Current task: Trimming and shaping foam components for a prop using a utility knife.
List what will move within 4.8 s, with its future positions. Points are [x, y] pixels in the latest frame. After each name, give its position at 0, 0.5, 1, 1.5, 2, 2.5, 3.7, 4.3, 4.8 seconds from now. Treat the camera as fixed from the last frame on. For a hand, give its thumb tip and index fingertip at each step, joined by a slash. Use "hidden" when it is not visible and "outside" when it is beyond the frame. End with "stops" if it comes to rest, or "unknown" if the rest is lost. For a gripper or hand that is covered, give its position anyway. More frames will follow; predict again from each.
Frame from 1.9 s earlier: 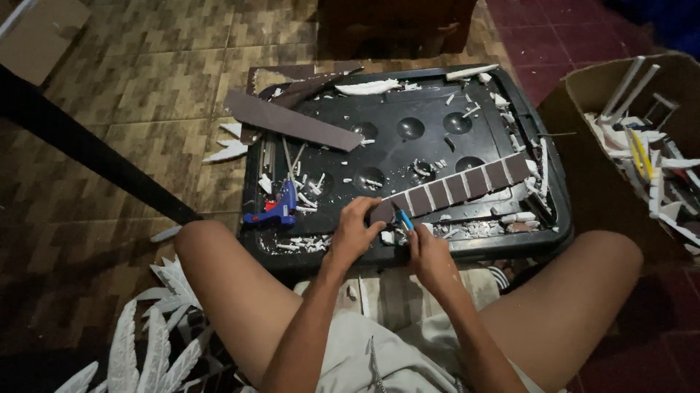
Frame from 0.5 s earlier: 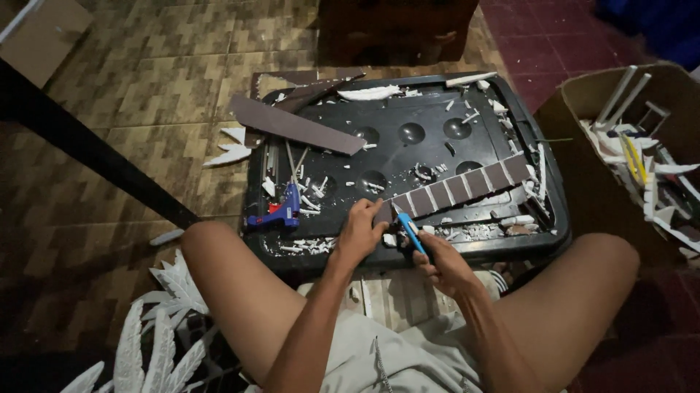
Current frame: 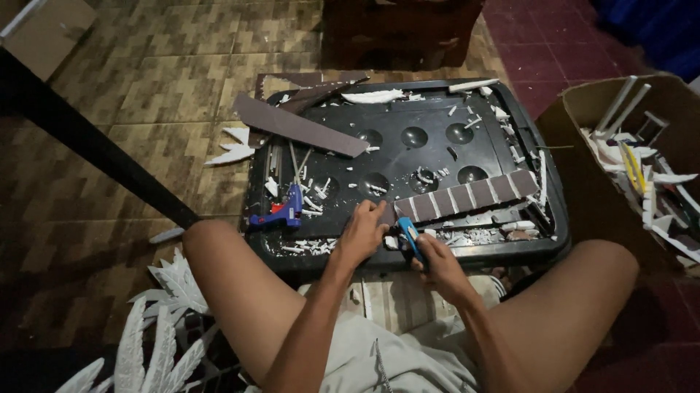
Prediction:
brown foam strip with white grooves: [460, 199] [455, 192] [451, 190] stops
blue utility knife: [410, 234] [410, 234] [402, 229] [396, 227] [398, 232] [402, 230] [407, 238] [405, 233] [402, 234]
right hand: [420, 238]/[415, 248] [417, 253]/[412, 230] [413, 263]/[408, 228] [407, 267]/[402, 229] [399, 248]/[398, 231] [400, 262]/[403, 228] [413, 255]/[408, 236] [405, 267]/[407, 236] [405, 264]/[405, 236]

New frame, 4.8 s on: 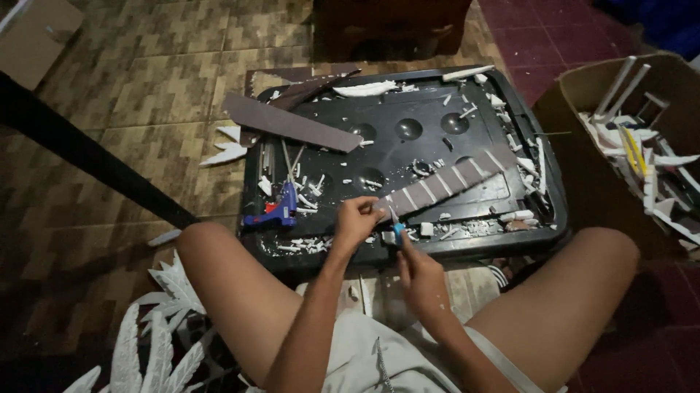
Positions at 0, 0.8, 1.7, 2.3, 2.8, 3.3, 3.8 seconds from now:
left hand: [383, 214]/[378, 202] [370, 202]/[371, 201] [372, 203]/[372, 193] stops

